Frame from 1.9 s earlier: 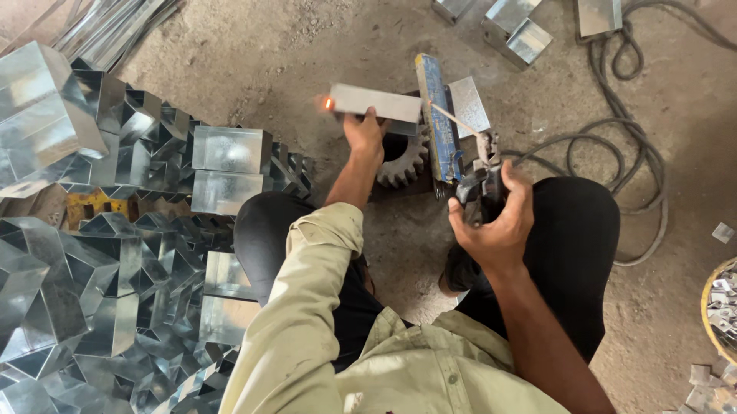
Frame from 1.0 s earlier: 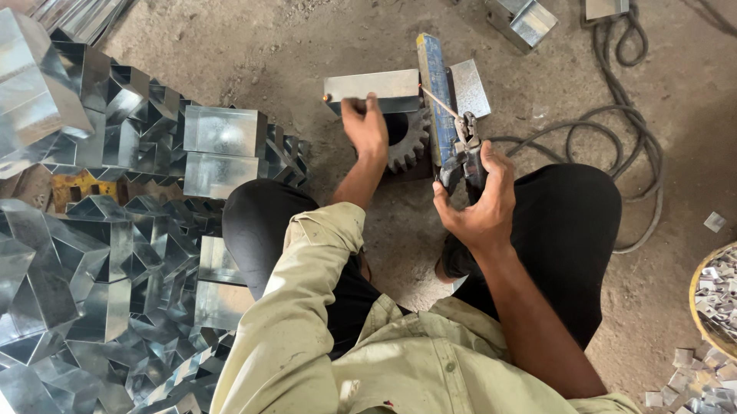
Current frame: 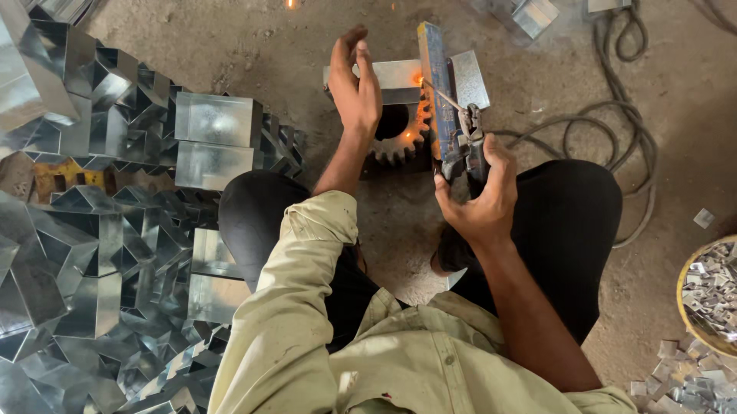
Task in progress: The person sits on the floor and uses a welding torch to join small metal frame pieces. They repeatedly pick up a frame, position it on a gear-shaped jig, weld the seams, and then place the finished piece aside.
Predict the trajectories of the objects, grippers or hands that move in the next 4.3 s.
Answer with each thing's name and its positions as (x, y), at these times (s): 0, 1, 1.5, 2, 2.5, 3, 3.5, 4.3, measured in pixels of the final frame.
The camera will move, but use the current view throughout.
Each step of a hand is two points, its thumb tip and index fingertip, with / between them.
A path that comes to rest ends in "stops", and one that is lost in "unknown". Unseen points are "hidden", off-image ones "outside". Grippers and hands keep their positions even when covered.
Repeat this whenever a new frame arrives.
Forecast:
welding electrode holder with rod: (472, 152) (475, 151) (488, 153) (496, 155) (492, 153) (482, 154) (483, 151) (490, 150)
folded sheet-metal frame: (375, 80) (375, 80) (379, 83) (375, 108) (377, 104) stops
left hand: (359, 44)/(360, 27) (365, 42)/(370, 26) (384, 98)/(380, 56) (379, 94)/(378, 83) (365, 102)/(379, 90) (374, 85)/(381, 72) (373, 55)/(367, 38) (389, 109)/(380, 75)
right hand: (440, 176)/(487, 139) (443, 176)/(489, 143) (449, 177)/(506, 144) (453, 175)/(515, 142) (452, 177)/(509, 143) (445, 178)/(496, 141) (452, 175)/(503, 137) (450, 173)/(509, 141)

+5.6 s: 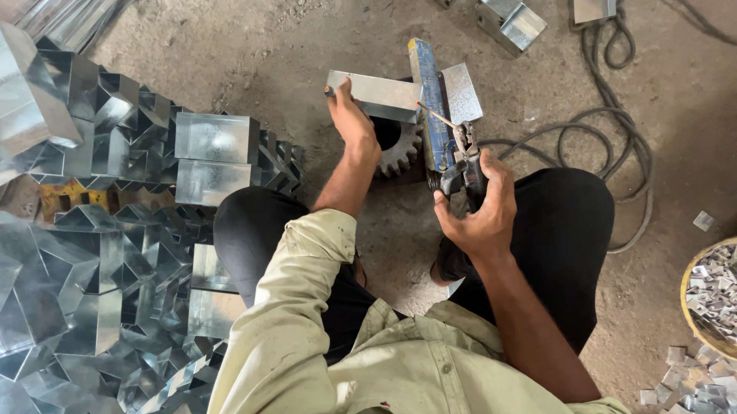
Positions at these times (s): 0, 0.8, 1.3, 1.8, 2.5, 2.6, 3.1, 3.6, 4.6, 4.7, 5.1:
welding electrode holder with rod: (470, 168) (465, 166) (468, 169) (490, 168) (498, 178) (499, 171) (439, 169) (446, 170) (481, 172) stops
folded sheet-metal frame: (374, 94) (376, 94) (376, 94) (373, 92) (433, 59) (444, 53) (508, 17) stops
folded sheet-metal frame: (214, 268) (214, 268) (214, 268) (214, 268) (215, 274) (215, 275) (215, 277) (218, 276) (361, 81) (376, 113) (379, 117)
left hand: (345, 85)/(347, 82) (299, 72)/(313, 84) (305, 71)/(319, 81) (335, 97)/(345, 105) outside (261, 31)/(267, 8) (229, 280)/(209, 290) (249, 245)/(238, 257) (362, 112)/(339, 76) (376, 132)/(367, 91) (371, 142)/(373, 99)
right hand: (441, 192)/(483, 153) (438, 192)/(479, 155) (440, 193)/(486, 155) (450, 188)/(509, 157) (463, 192)/(518, 160) (461, 191)/(515, 160) (414, 199)/(449, 162) (417, 196)/(456, 158) (445, 193)/(494, 159) stops

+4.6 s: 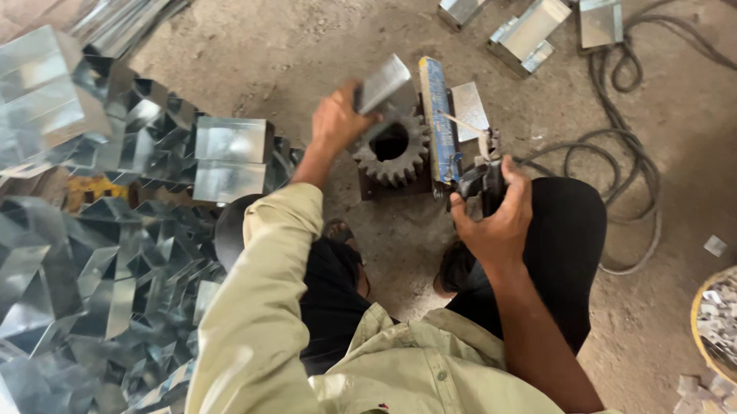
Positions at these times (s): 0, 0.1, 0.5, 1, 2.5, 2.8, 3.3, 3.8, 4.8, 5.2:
welding electrode holder with rod: (489, 176) (489, 180) (488, 179) (477, 172) (477, 173) (484, 173) (492, 171) (484, 172) (471, 174) (469, 173)
folded sheet-metal frame: (378, 90) (390, 121) (393, 126) (387, 127) (387, 127) (389, 127) (391, 126) (377, 111) (385, 111) (385, 111)
left hand: (377, 121)/(357, 86) (389, 140)/(382, 102) (384, 150)/(387, 110) (362, 67)/(352, 55) (358, 60)/(365, 61) (355, 58)/(356, 49) (404, 146)/(396, 107) (376, 110)/(370, 104) (313, 72)/(323, 85) (317, 72)/(327, 85)
right hand: (454, 195)/(503, 163) (455, 197)/(504, 165) (453, 198)/(503, 164) (446, 195)/(491, 158) (449, 195)/(497, 158) (452, 192)/(499, 161) (455, 191)/(505, 161) (449, 194)/(498, 160) (444, 197)/(485, 161) (443, 196)/(484, 159)

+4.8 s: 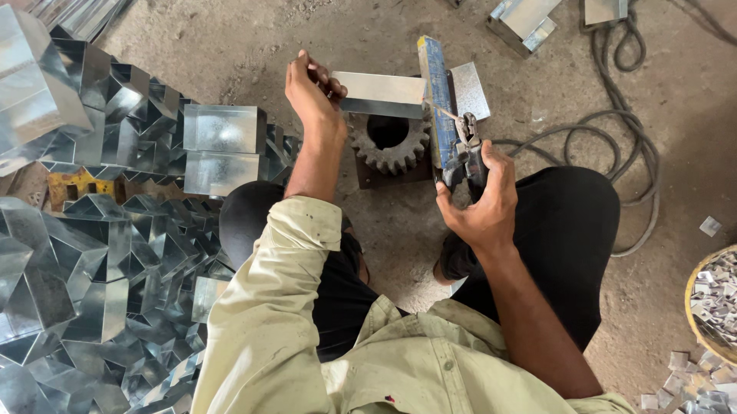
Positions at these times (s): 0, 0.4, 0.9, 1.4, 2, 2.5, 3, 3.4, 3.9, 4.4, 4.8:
welding electrode holder with rod: (470, 159) (467, 158) (488, 153) (490, 157) (488, 156) (475, 160) (476, 161) (475, 161) (474, 162) (475, 162) (482, 157)
folded sheet-metal frame: (379, 93) (379, 93) (374, 91) (376, 114) (376, 113) (378, 119) stops
left hand: (300, 53)/(311, 67) (304, 53)/(316, 67) (344, 90)/(350, 94) (373, 93)/(378, 97) (378, 110)/(386, 91) (382, 109)/(390, 96) (355, 45)/(361, 34) (345, 40)/(352, 27) (347, 40)/(355, 28) (354, 38)/(358, 25) (314, 30)/(294, 1)
right hand: (442, 184)/(485, 144) (441, 182)/(484, 142) (451, 175)/(501, 144) (453, 180)/(506, 145) (451, 180)/(502, 145) (445, 187)/(491, 149) (445, 186)/(488, 150) (445, 187)/(489, 153) (444, 187)/(487, 150) (448, 184)/(490, 150) (448, 184)/(496, 150)

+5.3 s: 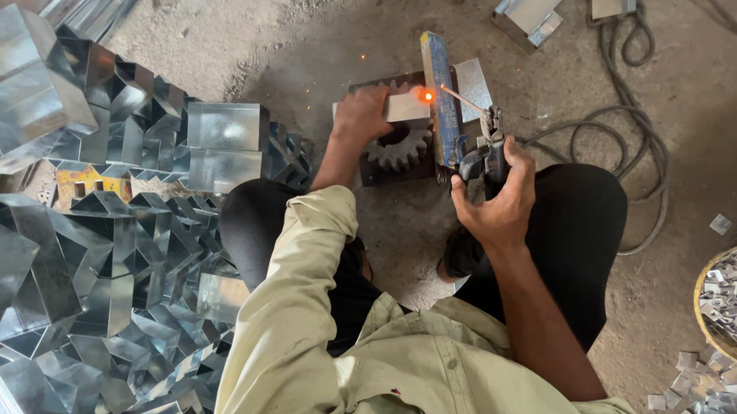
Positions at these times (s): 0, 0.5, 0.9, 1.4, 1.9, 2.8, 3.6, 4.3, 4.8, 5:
welding electrode holder with rod: (492, 154) (488, 157) (480, 161) (479, 162) (482, 158) (508, 153) (514, 161) (521, 165) (515, 167) (504, 170)
folded sheet-metal frame: (382, 109) (390, 92) (387, 93) (389, 89) (389, 89) (389, 88) (367, 104) outside outside outside
left hand: (392, 122)/(385, 90) (387, 95)/(378, 86) (385, 89)/(386, 96) (274, 45)/(293, 48) (278, 39)/(296, 42) (378, 88)/(380, 86) (355, 88)/(357, 89) outside (227, 222)/(207, 220) (266, 271)/(235, 267)
right hand: (455, 177)/(507, 140) (454, 181)/(502, 143) (452, 186)/(494, 146) (454, 186)/(494, 147) (453, 182)/(495, 142) (469, 173)/(527, 141) (470, 177)/(532, 148) (476, 179)/(541, 152) (473, 187)/(534, 156) (465, 191)/(522, 157)

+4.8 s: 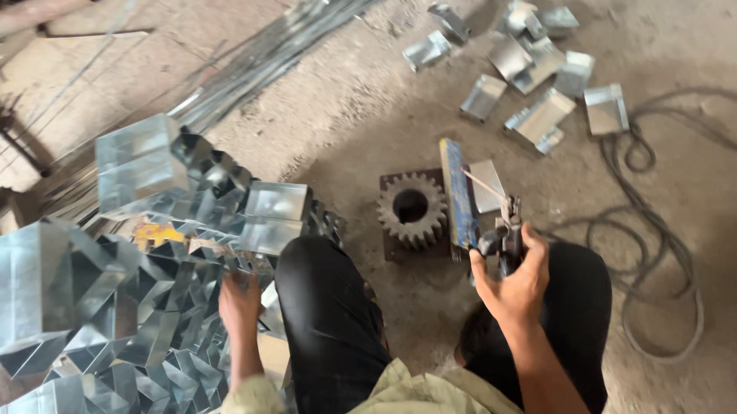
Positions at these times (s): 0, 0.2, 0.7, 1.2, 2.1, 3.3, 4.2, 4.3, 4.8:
welding electrode holder with rod: (510, 236) (501, 238) (493, 238) (495, 234) (496, 225) (495, 219) (493, 218) (495, 219) (507, 220)
folded sheet-metal frame: (415, 65) (396, 64) (345, 62) (345, 62) hidden hidden hidden hidden hidden
folded sheet-metal frame: hidden (250, 351) (259, 350) (259, 161) (410, 182) stops
left hand: (256, 274)/(239, 271) (283, 326)/(254, 319) (265, 345)/(254, 344) (265, 207)/(244, 186) (411, 202)/(420, 167) (380, 131)/(382, 122) (381, 130)/(384, 125) (380, 129)/(381, 122) (384, 135)/(378, 120)
right hand: (474, 252)/(526, 227) (468, 256)/(516, 228) (461, 253)/(507, 224) (464, 249)/(508, 222) (466, 239)/(509, 210) (466, 236)/(506, 208) (465, 237)/(503, 208) (467, 235)/(506, 209) (473, 237)/(518, 213)

